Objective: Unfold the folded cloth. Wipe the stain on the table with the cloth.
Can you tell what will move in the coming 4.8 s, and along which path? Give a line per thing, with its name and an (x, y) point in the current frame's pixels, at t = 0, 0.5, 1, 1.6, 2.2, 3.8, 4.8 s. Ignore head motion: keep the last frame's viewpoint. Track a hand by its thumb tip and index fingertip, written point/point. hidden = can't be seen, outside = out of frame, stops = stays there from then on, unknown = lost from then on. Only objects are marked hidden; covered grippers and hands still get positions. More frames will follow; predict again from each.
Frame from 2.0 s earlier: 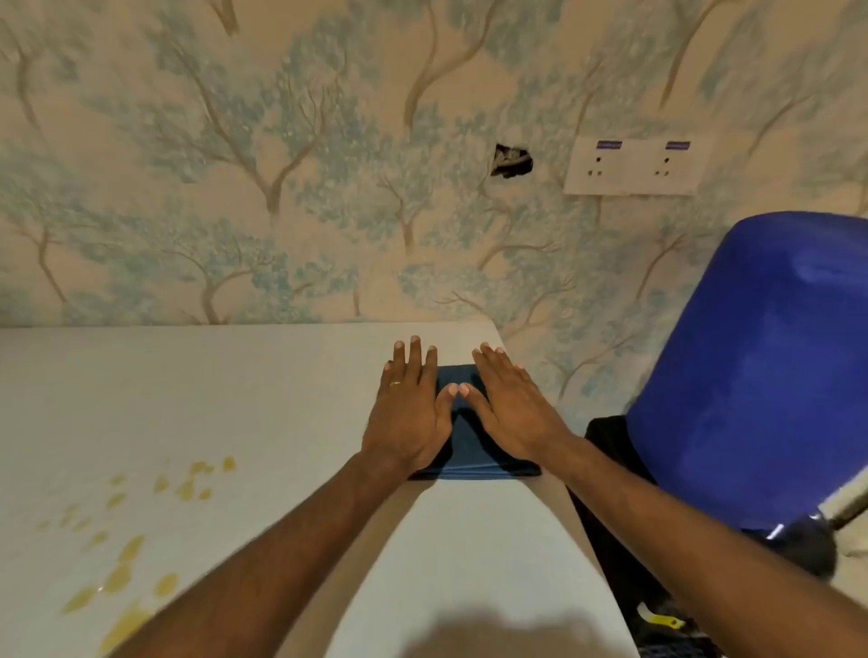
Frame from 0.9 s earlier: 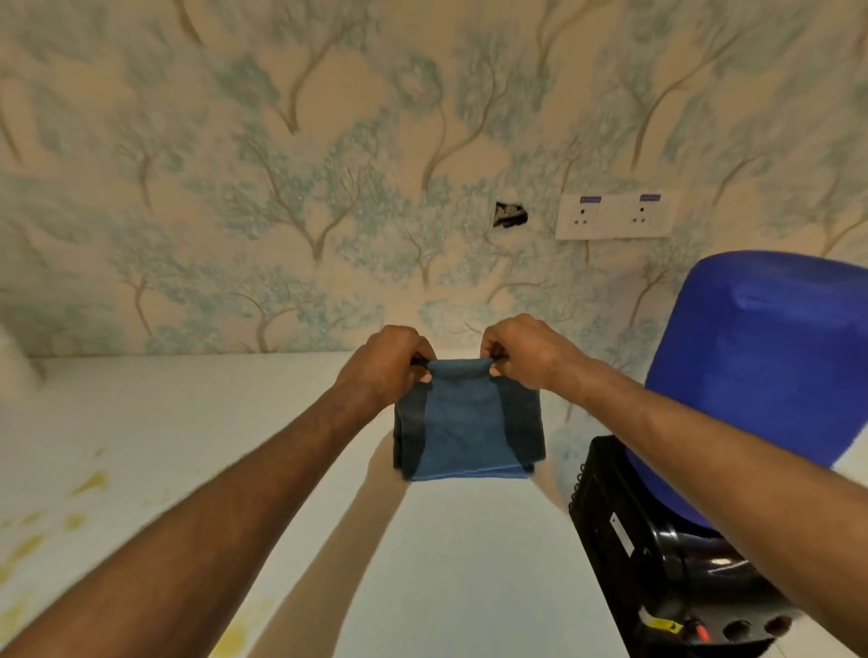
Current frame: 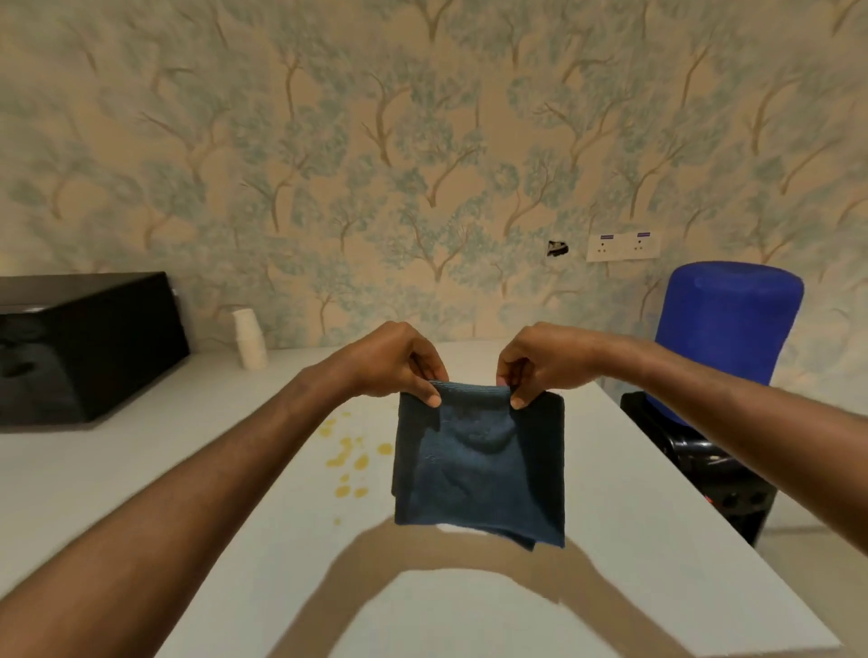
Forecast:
folded blue cloth: (479, 464) (430, 541) (460, 492) (450, 458) (381, 459) (311, 502) (330, 382)
left hand: (435, 402)/(441, 383) (303, 464)/(306, 450) (189, 512)/(178, 514) (184, 512)/(174, 503) (183, 510)/(187, 503) (180, 481)/(185, 465) (181, 477)/(185, 461)
right hand: (513, 402)/(500, 389) (417, 486)/(416, 464) (445, 498)/(424, 464) (435, 469)/(422, 440) (363, 452)/(383, 428) (306, 521)/(293, 484) (314, 382)/(335, 373)

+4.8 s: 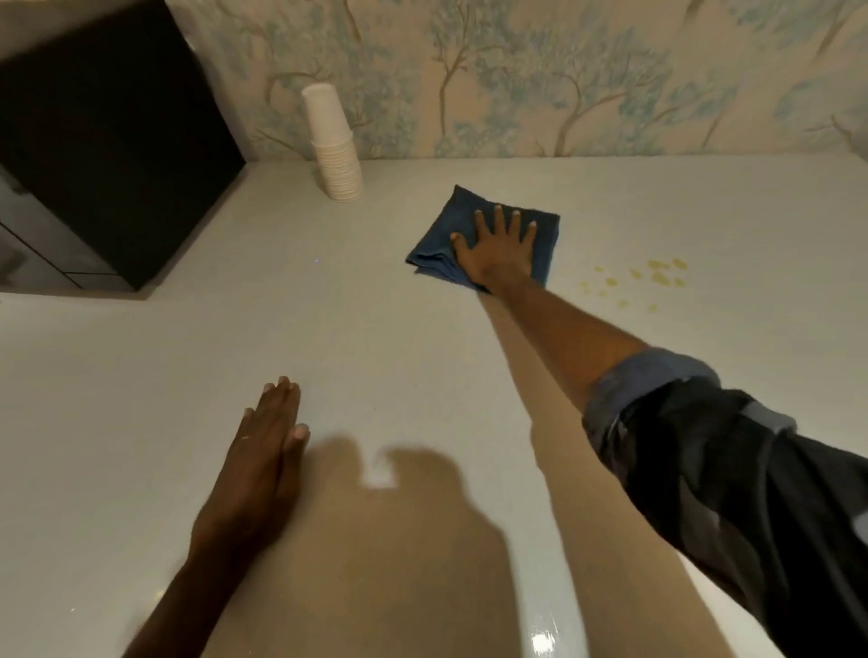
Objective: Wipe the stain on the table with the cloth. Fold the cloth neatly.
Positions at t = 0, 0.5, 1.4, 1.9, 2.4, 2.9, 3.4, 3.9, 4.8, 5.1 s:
folded blue cloth: (486, 244) (702, 431) (760, 482) (515, 598) (402, 306) (572, 234) (529, 381) (765, 410) (752, 407) (828, 419)
right hand: (455, 240)/(481, 219) (682, 426)/(659, 361) (720, 497)/(698, 412) (456, 646)/(434, 532) (369, 320)/(378, 277) (539, 233)/(559, 210) (490, 405)/(502, 341) (713, 408)/(736, 356) (831, 361)/(808, 333) outside

